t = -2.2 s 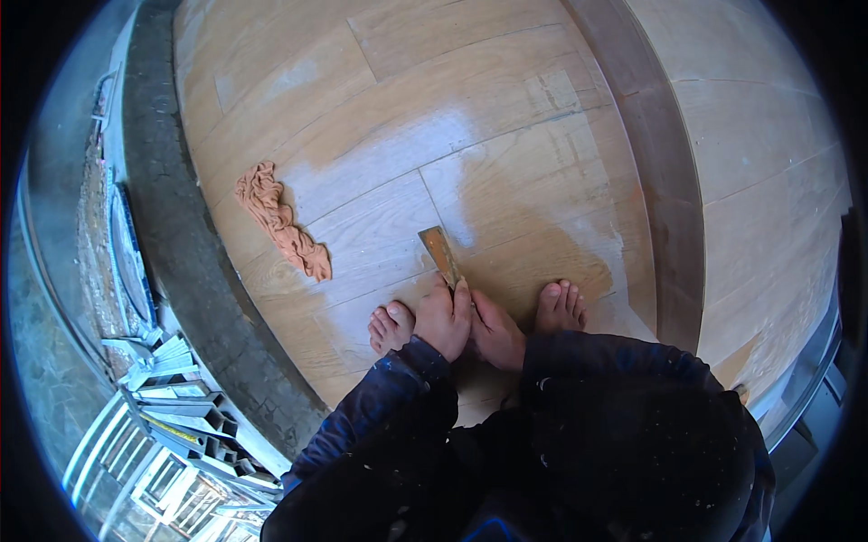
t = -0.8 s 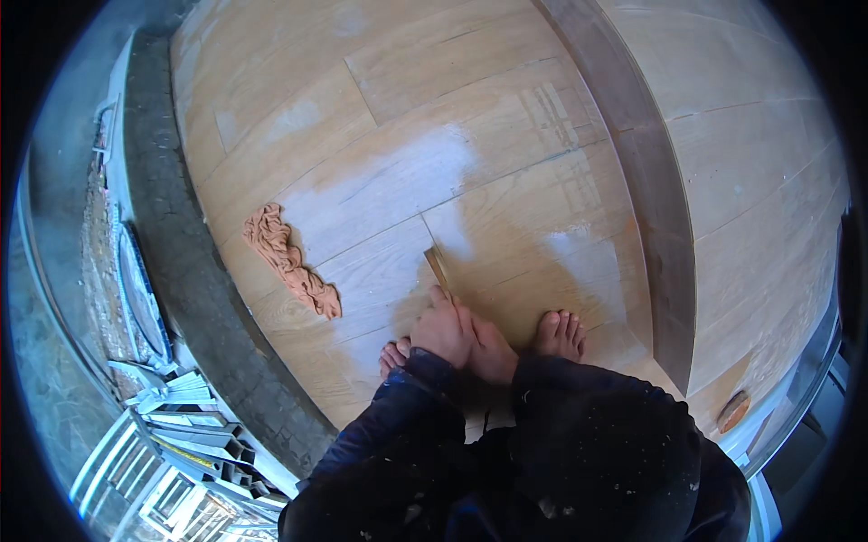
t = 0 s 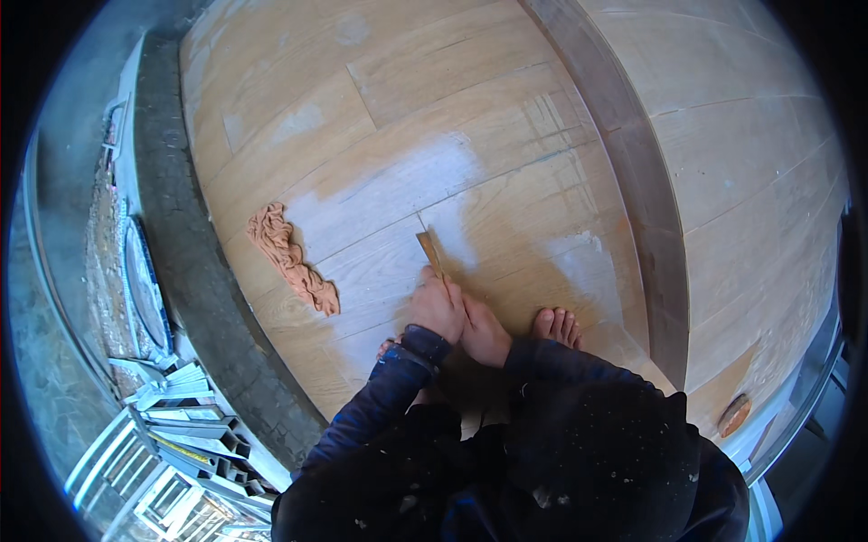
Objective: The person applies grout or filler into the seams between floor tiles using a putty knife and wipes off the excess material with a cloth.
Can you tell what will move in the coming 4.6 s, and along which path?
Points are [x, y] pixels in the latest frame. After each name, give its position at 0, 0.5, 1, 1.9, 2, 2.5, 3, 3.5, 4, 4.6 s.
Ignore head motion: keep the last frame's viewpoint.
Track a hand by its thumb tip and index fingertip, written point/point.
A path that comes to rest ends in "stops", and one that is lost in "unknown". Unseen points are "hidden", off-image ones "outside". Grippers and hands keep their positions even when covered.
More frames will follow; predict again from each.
rusty putty knife: [437, 267] [425, 242] [448, 304] [417, 240] [432, 242] [471, 319] [469, 309] [464, 263] [566, 198] [525, 187]
left hand: [446, 270]/[432, 273] [439, 261]/[426, 263] [461, 311]/[443, 306] [431, 245]/[416, 253] [439, 251]/[422, 257] [357, 276]/[357, 280] [477, 330]/[477, 348] [458, 299]/[464, 295] [559, 268]/[570, 229] [575, 179]/[565, 166]
right hand: [451, 303]/[441, 295] [444, 292]/[437, 291] [461, 329]/[451, 325] [437, 290]/[430, 296] [441, 283]/[436, 302] [480, 349]/[484, 363] [481, 337]/[476, 345] [464, 285]/[468, 298] [601, 224]/[607, 201] [586, 188]/[589, 170]

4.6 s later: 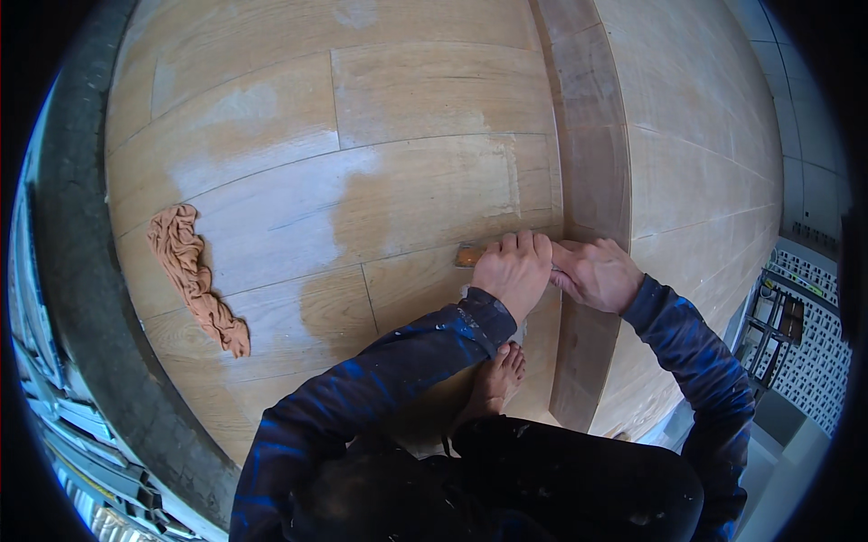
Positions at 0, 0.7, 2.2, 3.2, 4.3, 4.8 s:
rusty putty knife: [483, 255] [475, 254] [366, 278] [488, 361] [673, 280] [699, 317]
orange wiping cloth: [191, 278] [191, 278] [191, 278] [261, 246] [193, 239] outside
left hand: [534, 260]/[529, 245] [525, 272]/[521, 262] [428, 271]/[423, 270] [274, 256]/[248, 222] [202, 231]/[174, 215] outside
right hand: [549, 277]/[553, 258] [547, 282]/[560, 265] [446, 284]/[456, 264] [511, 390]/[510, 381] [647, 298]/[625, 295] [676, 328]/[651, 316]

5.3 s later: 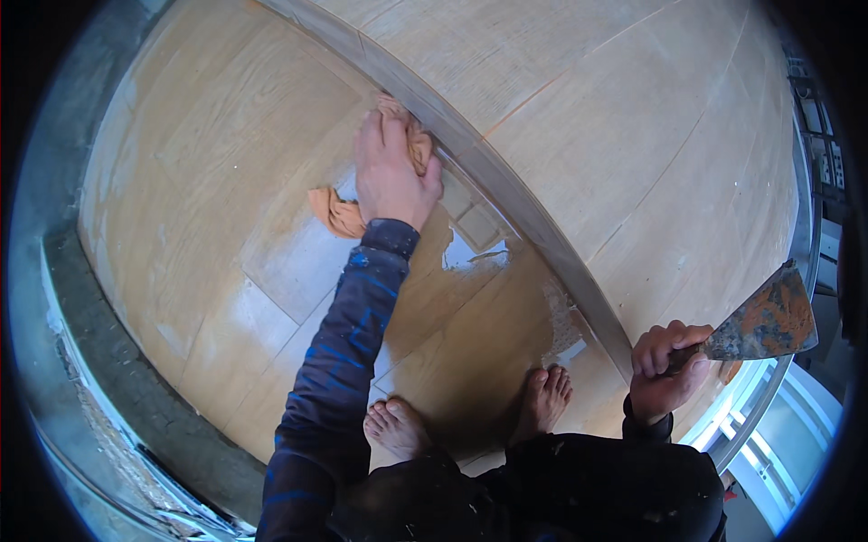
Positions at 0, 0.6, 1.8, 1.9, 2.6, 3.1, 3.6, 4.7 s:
rusty putty knife: [742, 332] [748, 368] [696, 480] [689, 485] [611, 399] [499, 315] [380, 282] [445, 397]
orange wiping cloth: [411, 146] [550, 349] [470, 214] [511, 265] [622, 405] [608, 395] [641, 375] [640, 409]
left hand: [426, 155]/[401, 115] [533, 364]/[541, 342] [476, 214]/[455, 173] [516, 267]/[501, 231] [607, 426]/[612, 400] [505, 323]/[485, 331] [399, 315]/[389, 306] [516, 419]/[526, 430]
right hand: [704, 366]/[675, 342] [722, 381]/[702, 371] [680, 477]/[670, 467] [672, 483]/[662, 473] [581, 430]/[591, 416] [597, 385]/[624, 378] [644, 364]/[664, 355] [629, 414]/[639, 401]

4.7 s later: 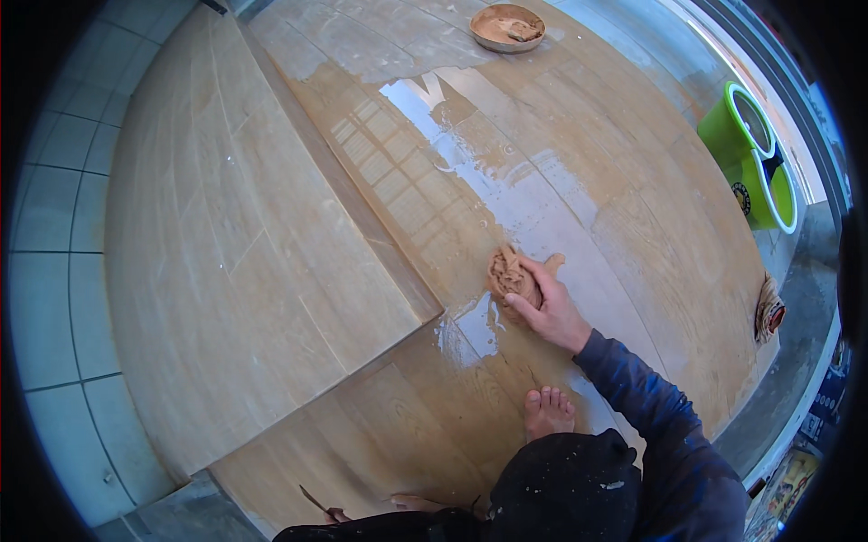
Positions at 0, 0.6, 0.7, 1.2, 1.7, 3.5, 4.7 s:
rusty putty knife: [317, 503] [322, 512] [322, 509] [320, 492] [347, 494] [356, 536] hidden
orange wiping cloth: [513, 276] [432, 181] [387, 191] [674, 139] [683, 243] [752, 271] [721, 307]
left hand: [527, 400]/[540, 396] [537, 414]/[548, 412] [537, 413]/[547, 412] [525, 416]/[537, 410] [408, 459]/[419, 449] [368, 529]/[367, 532] [557, 385]/[574, 381]
right hand: [517, 295]/[518, 259] [374, 192]/[364, 180] [383, 175]/[374, 168] [665, 146]/[673, 132] [700, 229]/[693, 217] [771, 259]/[767, 259] [731, 282]/[737, 277]

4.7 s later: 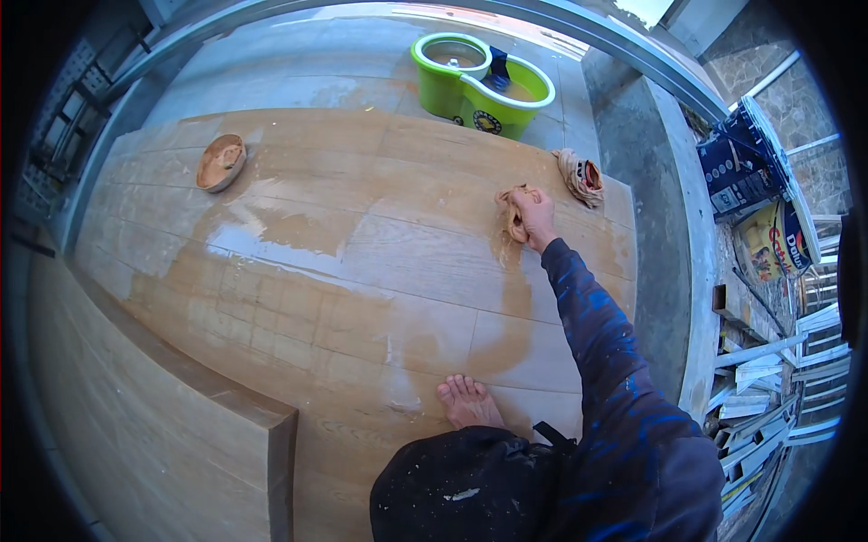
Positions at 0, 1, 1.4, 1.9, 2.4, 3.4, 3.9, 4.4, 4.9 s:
orange wiping cloth: [513, 220] [506, 97] hidden hidden hidden hidden hidden hidden hidden
left hand: [429, 397]/[435, 385] [433, 422]/[440, 411] outside outside outside outside outside outside outside
right hand: [501, 194]/[508, 184] [498, 60]/[500, 66] [458, 180]/[465, 149] [283, 521]/[261, 500] outside outside stops

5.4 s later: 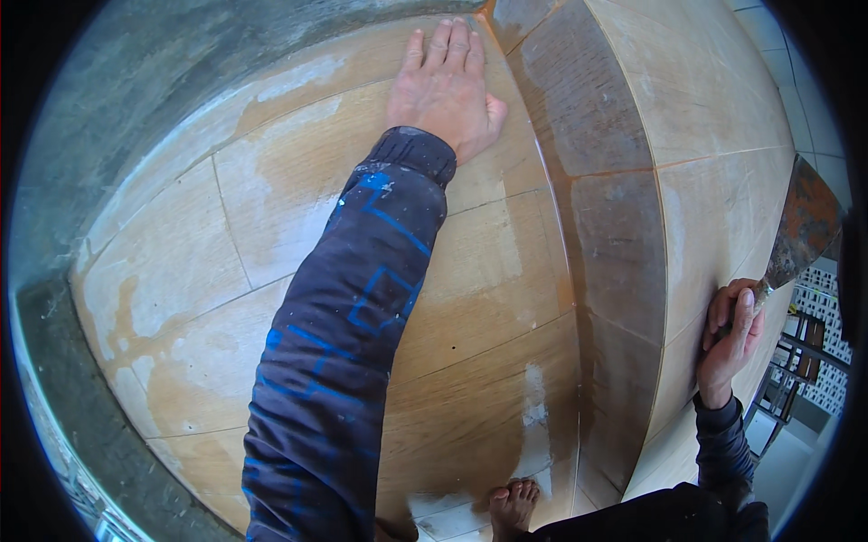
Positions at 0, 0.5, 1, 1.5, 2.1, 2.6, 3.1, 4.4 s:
left hand: [483, 91]/[472, 32] [556, 255]/[555, 186] [558, 478]/[572, 442] [474, 142]/[471, 77] [566, 383]/[553, 327] [336, 496]/[313, 492] [536, 427]/[546, 410] [501, 122]/[468, 59]

